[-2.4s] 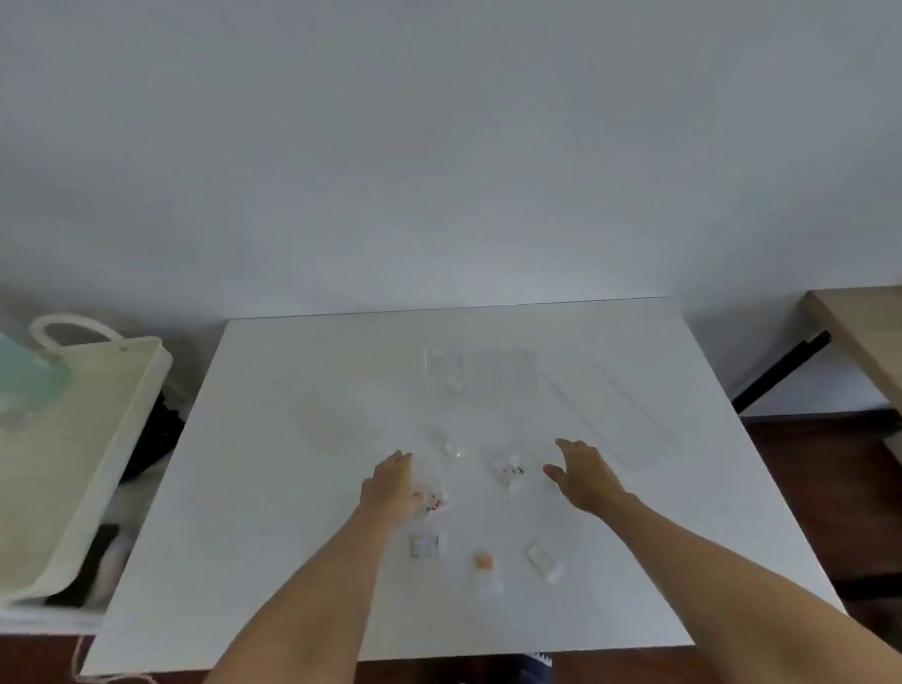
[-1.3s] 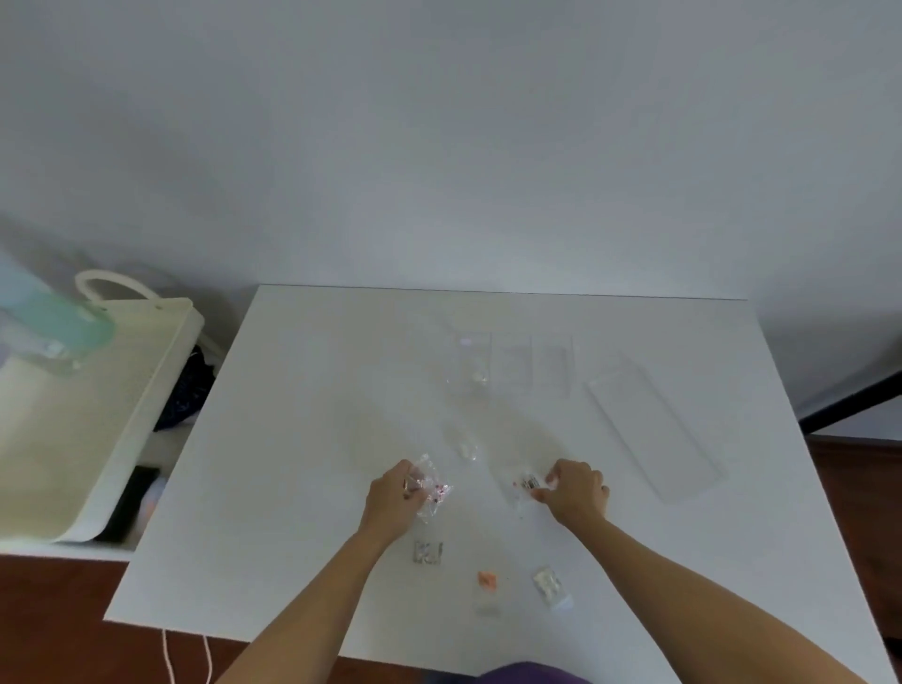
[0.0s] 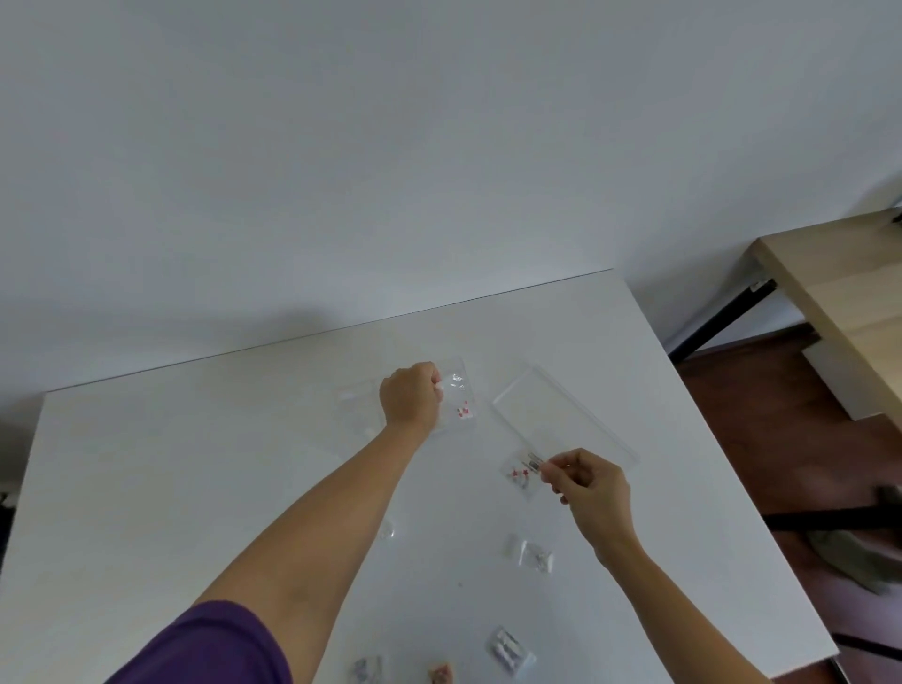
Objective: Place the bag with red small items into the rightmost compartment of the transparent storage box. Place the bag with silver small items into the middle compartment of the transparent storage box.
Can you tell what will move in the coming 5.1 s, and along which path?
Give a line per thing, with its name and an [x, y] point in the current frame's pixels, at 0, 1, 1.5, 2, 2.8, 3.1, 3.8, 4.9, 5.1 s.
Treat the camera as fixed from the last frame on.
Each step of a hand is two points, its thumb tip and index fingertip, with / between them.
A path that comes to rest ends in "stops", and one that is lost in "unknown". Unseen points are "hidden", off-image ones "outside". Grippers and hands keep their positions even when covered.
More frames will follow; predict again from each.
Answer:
small bag of red and dark items: [524, 471] [457, 394] [448, 403] stops
small bag of clear beads: [389, 529] [389, 529] [380, 529] [359, 474] [358, 435] [360, 437] [354, 444] stops
square bag of silver items: [369, 668] [369, 668] [369, 668] [369, 668] [369, 668] [369, 668] [369, 668] [367, 511] [373, 428]
narrow bag of silver items: [533, 556] [533, 556] [533, 556] [533, 556] [533, 556] [533, 556] [533, 556] [511, 542] [491, 518]
left hand: [430, 391]/[435, 385] [387, 500]/[382, 483] [386, 539]/[382, 514] [363, 486]/[364, 473] [343, 433]/[350, 431] [350, 435]/[353, 437] [337, 578]/[335, 542] [367, 511]/[363, 534] [371, 429]/[370, 430]
right hand: [544, 471]/[547, 473] [476, 380]/[470, 386] [463, 388]/[456, 395] [444, 396]/[458, 355] [442, 423]/[465, 374] [442, 423]/[465, 375] [492, 493]/[490, 454] [517, 529]/[517, 542] [506, 512]/[509, 529]

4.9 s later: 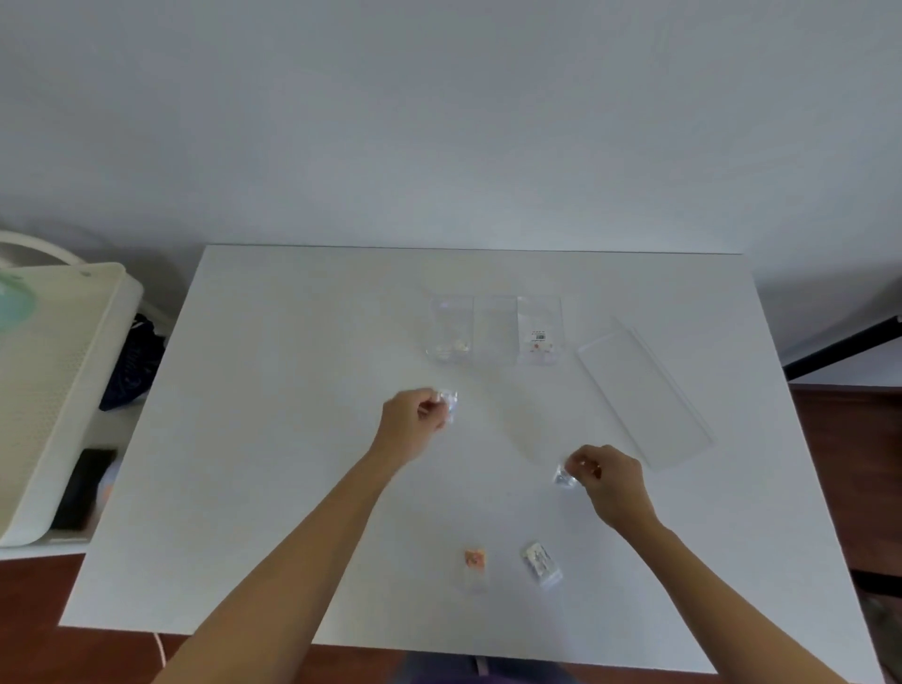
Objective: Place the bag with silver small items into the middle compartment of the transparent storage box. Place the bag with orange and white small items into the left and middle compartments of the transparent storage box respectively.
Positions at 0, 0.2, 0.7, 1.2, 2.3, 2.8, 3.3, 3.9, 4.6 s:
square bag of silver items: [445, 405] [467, 336] [502, 349] [496, 348] [496, 348] [496, 348] [496, 348] [496, 348] hidden
narrow bag of silver items: [565, 475] [554, 446] [567, 456] [557, 443] [497, 344] [497, 350] [497, 356] [497, 356] hidden
small bag of orange items: [475, 564] [475, 564] [475, 564] [475, 564] [475, 556] [475, 547] [468, 420] [476, 354] [492, 343]
small bag of white items: [543, 563] [543, 563] [543, 563] [543, 563] [543, 563] [543, 563] [540, 567] [532, 526] [557, 460]
left hand: [445, 406]/[439, 421] [465, 336]/[464, 337] [489, 342]/[492, 351] [482, 336]/[482, 313] [480, 565]/[487, 527] [474, 543]/[469, 536] [468, 433]/[473, 413] [476, 355]/[479, 360] [481, 336]/[486, 340]
right hand: [575, 466]/[571, 477] [570, 445]/[569, 459] [581, 459]/[577, 467] [572, 441]/[569, 447] [515, 337]/[502, 342] [507, 349]/[507, 324] [534, 566]/[518, 519] [528, 511]/[534, 507] [563, 462]/[570, 470]

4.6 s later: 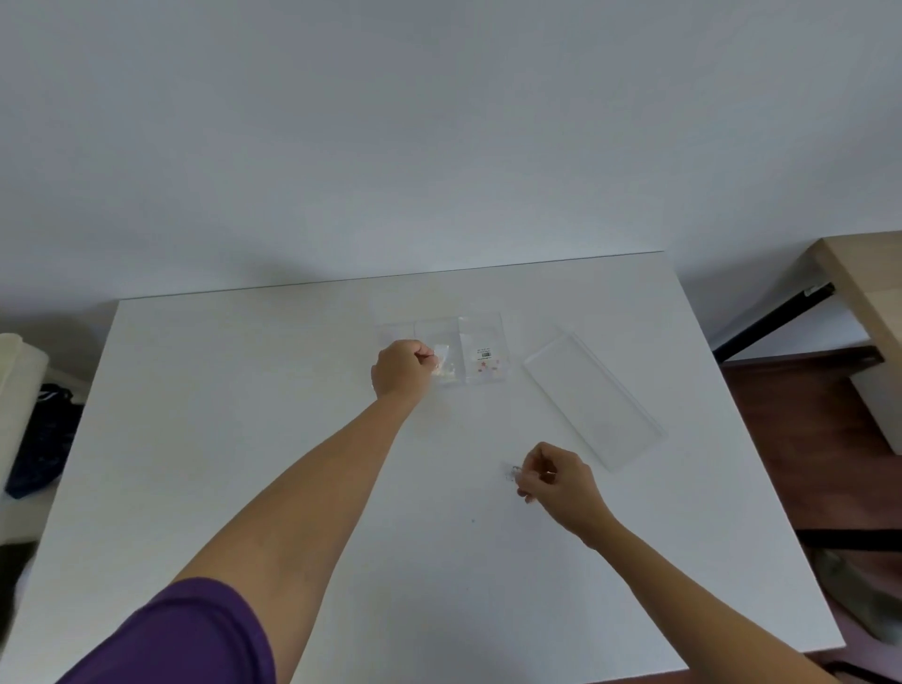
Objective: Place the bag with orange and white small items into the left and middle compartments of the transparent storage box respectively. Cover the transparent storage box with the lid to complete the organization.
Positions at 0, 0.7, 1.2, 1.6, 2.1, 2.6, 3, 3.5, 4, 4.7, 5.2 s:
small bag of white items: [516, 474] [475, 370] [435, 367] [443, 369] stops
transparent box lid: [592, 399] [592, 399] [592, 399] [592, 399] [592, 399] [600, 400] [625, 389] [562, 359] [460, 334] [437, 347] [437, 348]
left hand: [426, 358]/[432, 361] [433, 379]/[393, 322] [430, 376]/[387, 321] [430, 376]/[388, 321] [525, 354]/[535, 306] [554, 380]/[550, 338] [554, 391]/[560, 341] [479, 342]/[484, 316] [386, 323]/[384, 327] [364, 345]/[363, 372] [368, 346]/[371, 360]
right hand: [521, 476]/[528, 483] [481, 367]/[473, 366] [442, 362]/[442, 363] [463, 359]/[461, 354] [601, 445]/[619, 423] [613, 462]/[642, 441] [625, 459]/[669, 426] [636, 385]/[641, 360] [533, 331]/[532, 328] [504, 335]/[508, 340] [504, 337]/[510, 334]

